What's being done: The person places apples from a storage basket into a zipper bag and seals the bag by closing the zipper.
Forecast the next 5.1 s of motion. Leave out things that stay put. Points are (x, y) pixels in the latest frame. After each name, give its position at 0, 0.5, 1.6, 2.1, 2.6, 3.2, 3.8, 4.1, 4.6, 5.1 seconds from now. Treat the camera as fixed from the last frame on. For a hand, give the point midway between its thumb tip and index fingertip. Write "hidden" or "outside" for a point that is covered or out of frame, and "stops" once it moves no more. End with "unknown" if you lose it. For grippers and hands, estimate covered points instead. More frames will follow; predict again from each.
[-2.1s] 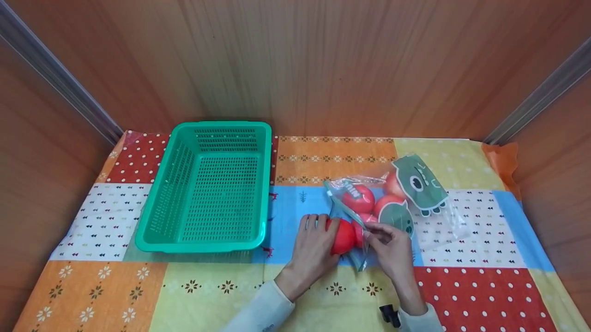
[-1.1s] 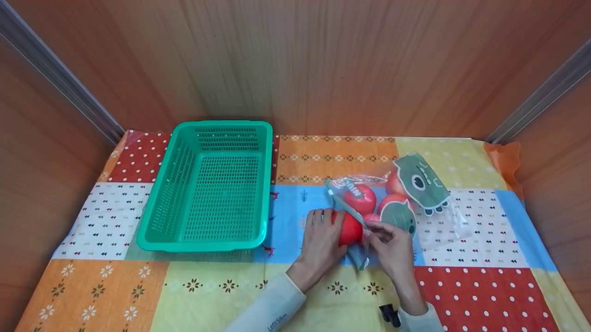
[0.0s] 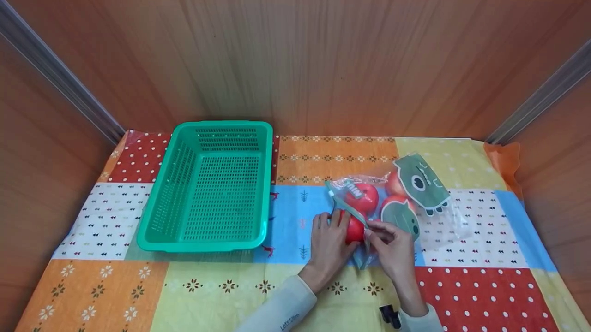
red apple: (351, 228) (354, 224) (358, 217) stops
left hand: (350, 228) (351, 224) (346, 222) (337, 220) (325, 208) (324, 190) (322, 183) (321, 182) (325, 182) (326, 182)

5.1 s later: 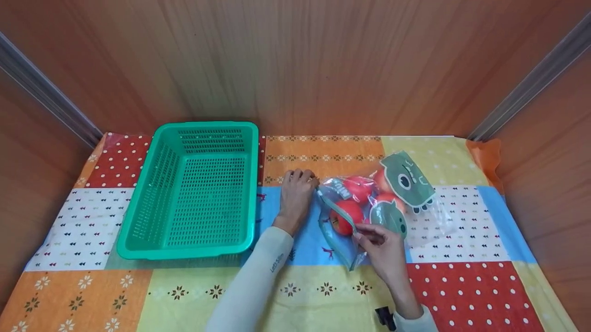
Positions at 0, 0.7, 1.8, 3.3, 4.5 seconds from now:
right hand: (353, 230) (351, 256) (349, 258) (349, 262) (364, 250)

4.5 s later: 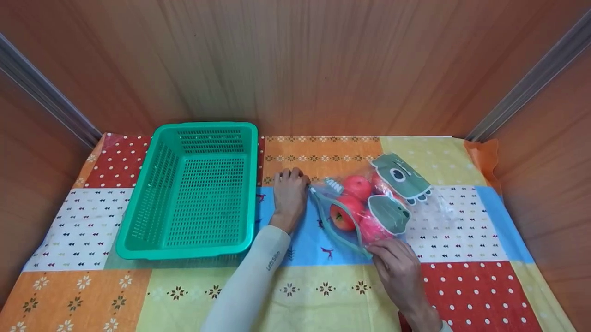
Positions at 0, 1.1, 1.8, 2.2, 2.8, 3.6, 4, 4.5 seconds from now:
clear zipper bag with green cartoon print: (380, 203) (382, 200) (382, 197) (383, 195) (390, 194) (399, 192) (400, 192) (393, 191)
red apple: (346, 213) (361, 207) (371, 204) (374, 201) (382, 196) (387, 191) (385, 192) (382, 197)
left hand: (302, 180) (313, 177) (318, 173) (319, 171) (323, 167) (329, 165) (329, 163) (321, 164)
right hand: (363, 250) (396, 235) (414, 228) (423, 223) (443, 212) (465, 197) (477, 189) (476, 181)

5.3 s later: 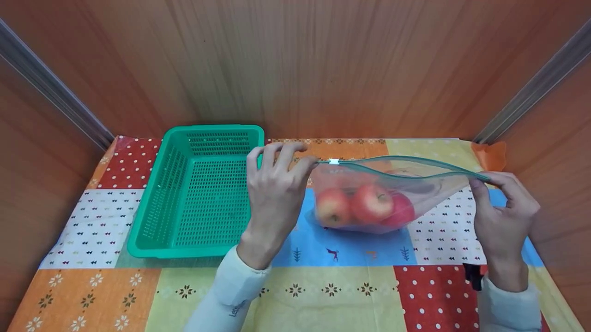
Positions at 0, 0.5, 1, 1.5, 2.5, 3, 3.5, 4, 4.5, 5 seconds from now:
clear zipper bag with green cartoon print: (383, 193) (379, 193) (372, 192) (368, 189) (369, 188) (368, 189) (366, 191) stops
red apple: (371, 204) (366, 206) (360, 208) (358, 206) (358, 206) (357, 207) (356, 209) (356, 209) (349, 214) (345, 219)
left hand: (314, 164) (310, 159) (303, 154) (299, 149) (303, 149) (301, 149) (300, 150) stops
right hand: (469, 175) (472, 165) (464, 162) (459, 157) (458, 158) (458, 157) (463, 159) (391, 168) (327, 157) (309, 150)

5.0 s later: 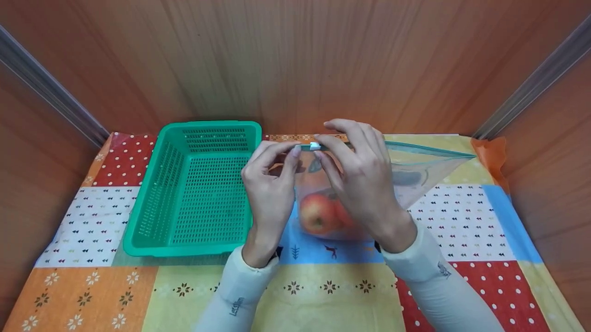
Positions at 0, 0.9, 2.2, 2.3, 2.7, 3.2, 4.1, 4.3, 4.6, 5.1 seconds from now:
clear zipper bag with green cartoon print: (364, 188) (362, 188) (355, 187) (355, 187) (354, 187) (352, 187) (351, 186) (350, 186) (350, 189) (355, 202)
red apple: (345, 216) (345, 213) (353, 203) (352, 203) (352, 203) (350, 203) (349, 202) (349, 203) (349, 204) (351, 213)
left hand: (296, 147) (292, 147) (286, 148) (285, 148) (283, 148) (281, 148) (276, 149) (276, 150) (276, 153) (281, 170)
right hand: (309, 146) (317, 145) (373, 142) (379, 141) (397, 141) (415, 141) (440, 142) (441, 144) (442, 147) (453, 165)

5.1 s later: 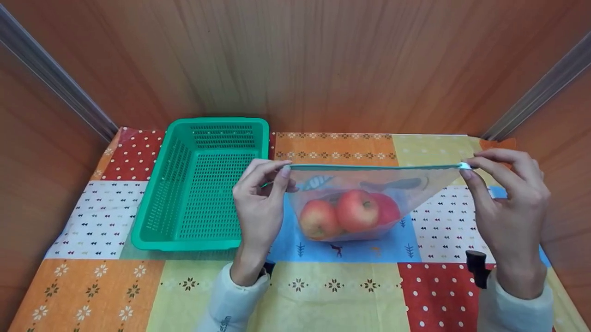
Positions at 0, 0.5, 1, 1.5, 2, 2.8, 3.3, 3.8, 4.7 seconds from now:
clear zipper bag with green cartoon print: (361, 200) (363, 218) (363, 243) (351, 270) (347, 277) (346, 278) (345, 272) (343, 259) (342, 229)
red apple: (357, 211) (359, 226) (354, 246) (353, 292) (349, 299) (350, 305) (347, 291) (343, 263) (338, 230)
left hand: (287, 167) (287, 192) (297, 231) (315, 275) (314, 262) (301, 230) (297, 217) (296, 192) (292, 166)
right hand: (463, 165) (466, 195) (447, 242) (408, 293) (396, 280) (379, 234) (385, 225) (385, 202) (376, 173)

